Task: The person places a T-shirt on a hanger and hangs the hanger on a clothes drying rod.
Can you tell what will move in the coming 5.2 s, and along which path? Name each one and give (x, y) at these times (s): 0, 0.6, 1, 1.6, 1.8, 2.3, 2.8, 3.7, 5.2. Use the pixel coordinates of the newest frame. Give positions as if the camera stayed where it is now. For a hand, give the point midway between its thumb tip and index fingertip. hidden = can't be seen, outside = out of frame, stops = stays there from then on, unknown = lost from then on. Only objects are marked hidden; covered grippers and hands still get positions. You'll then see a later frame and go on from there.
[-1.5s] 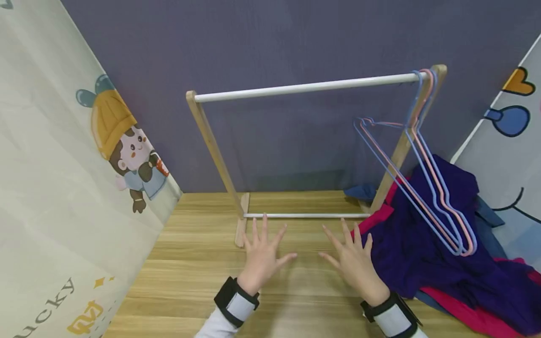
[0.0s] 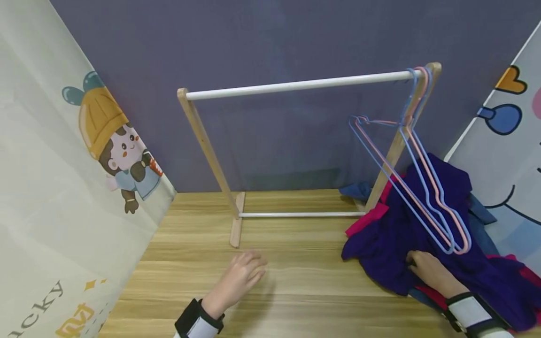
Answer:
purple T-shirt: (427, 239) (425, 237) (425, 235) (396, 255) (376, 254) (346, 270) (341, 270) (337, 249) (292, 244)
left hand: (268, 271) (272, 273) (274, 273) (283, 266) (293, 262) (297, 251) (294, 241) (294, 211) (230, 187)
right hand: (415, 268) (409, 249) (397, 234) (363, 220) (344, 220) (313, 224) (301, 227) (327, 264) (326, 213)

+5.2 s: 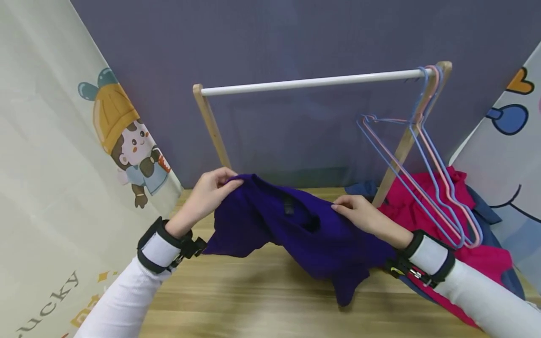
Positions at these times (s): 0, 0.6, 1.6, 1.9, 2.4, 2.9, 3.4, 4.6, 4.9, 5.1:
purple T-shirt: (304, 237) (306, 244) (310, 249) (309, 250) (310, 250) (310, 248) (311, 249) (316, 251) stops
blue wire hanger: (414, 167) (414, 167) (409, 147) (404, 146) (396, 148) (390, 187) (387, 214) (342, 222) (324, 224) (311, 226)
left hand: (243, 182) (278, 206) (277, 219) (275, 219) (274, 219) (265, 214) (260, 217) (273, 232) (278, 230) (286, 230)
right hand: (336, 208) (352, 215) (462, 169) (454, 167) (445, 170) (456, 201) (455, 218) (398, 227) (380, 231) (367, 232)

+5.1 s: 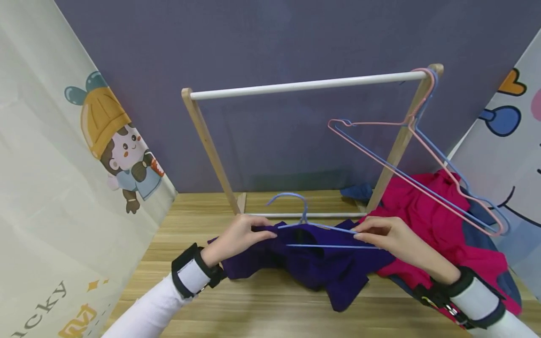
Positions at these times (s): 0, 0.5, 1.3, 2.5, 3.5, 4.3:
purple T-shirt: (309, 255) (306, 255) (305, 252) (298, 253) (303, 247) (311, 242)
blue wire hanger: (305, 230) (288, 227) (284, 220) (266, 223) (277, 220) (285, 214)
left hand: (279, 235) (288, 227) (283, 218) (259, 229) (276, 224) (281, 217)
right hand: (360, 237) (340, 234) (323, 256) (358, 256) (333, 235) (336, 218)

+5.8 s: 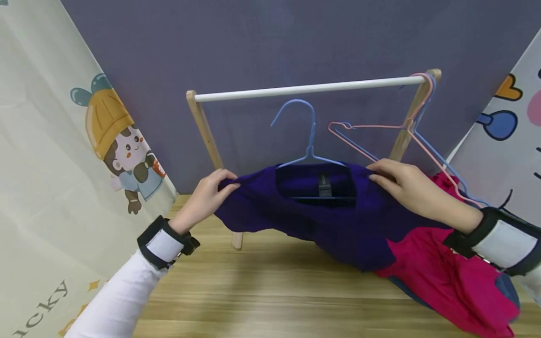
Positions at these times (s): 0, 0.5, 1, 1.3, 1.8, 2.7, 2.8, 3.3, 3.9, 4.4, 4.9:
purple T-shirt: (325, 216) (323, 221) (299, 244) (295, 243) (272, 217) (242, 221) (244, 221) (248, 220) (238, 211) stops
blue wire hanger: (311, 169) (308, 172) (286, 200) (283, 187) (249, 149) (221, 149) (221, 152) (221, 157) stops
left hand: (240, 185) (221, 164) (227, 166) (227, 171) (222, 197) (209, 212) (209, 213) (210, 214) (206, 181) (265, 160) (348, 183)
right hand: (373, 177) (375, 207) (349, 266) (325, 262) (273, 217) (228, 200) (228, 202) (235, 212) (324, 240) (387, 254) (406, 270)

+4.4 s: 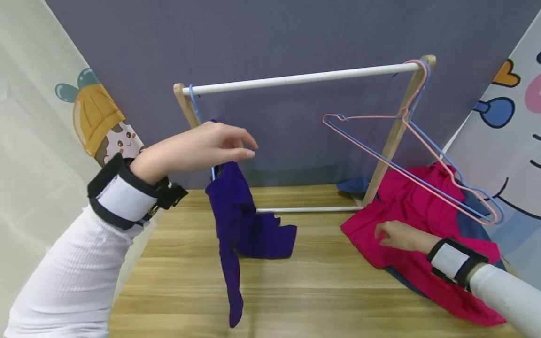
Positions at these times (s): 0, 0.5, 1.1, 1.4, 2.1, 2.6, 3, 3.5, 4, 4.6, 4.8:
magenta T-shirt: (423, 230) (423, 230) (426, 241) (435, 239) (416, 246) (398, 247) (391, 249) (378, 251) (360, 242) (343, 230) (331, 229)
left hand: (255, 152) (339, 174) (373, 210) (364, 222) (356, 226) (357, 206) (357, 202) (343, 200) (319, 182) (307, 170) (299, 166)
right hand: (382, 245) (402, 261) (403, 262) (399, 250) (384, 211) (370, 200) (360, 203) (349, 207) (345, 216) (331, 243) (331, 236)

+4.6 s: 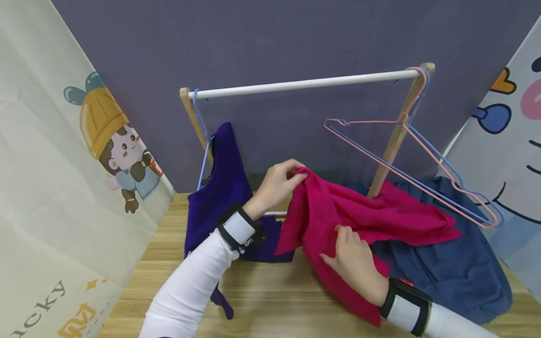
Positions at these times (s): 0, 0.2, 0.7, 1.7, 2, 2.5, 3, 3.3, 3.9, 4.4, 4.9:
magenta T-shirt: (347, 230) (338, 228) (318, 215) (323, 221) (328, 228) (325, 235) stops
pink wire hanger: (405, 150) (405, 150) (405, 150) (405, 150) (405, 150) (405, 150) (403, 148) (402, 145) (404, 141) (413, 160) (429, 190)
left hand: (309, 173) (302, 168) (271, 154) (274, 194) (283, 204) (287, 204) (288, 202) (288, 202) (288, 201) (285, 199) (283, 199)
right hand: (332, 245) (333, 239) (344, 215) (367, 202) (365, 208) (366, 198) (426, 147) (438, 145) (436, 137) (456, 156) (464, 185)

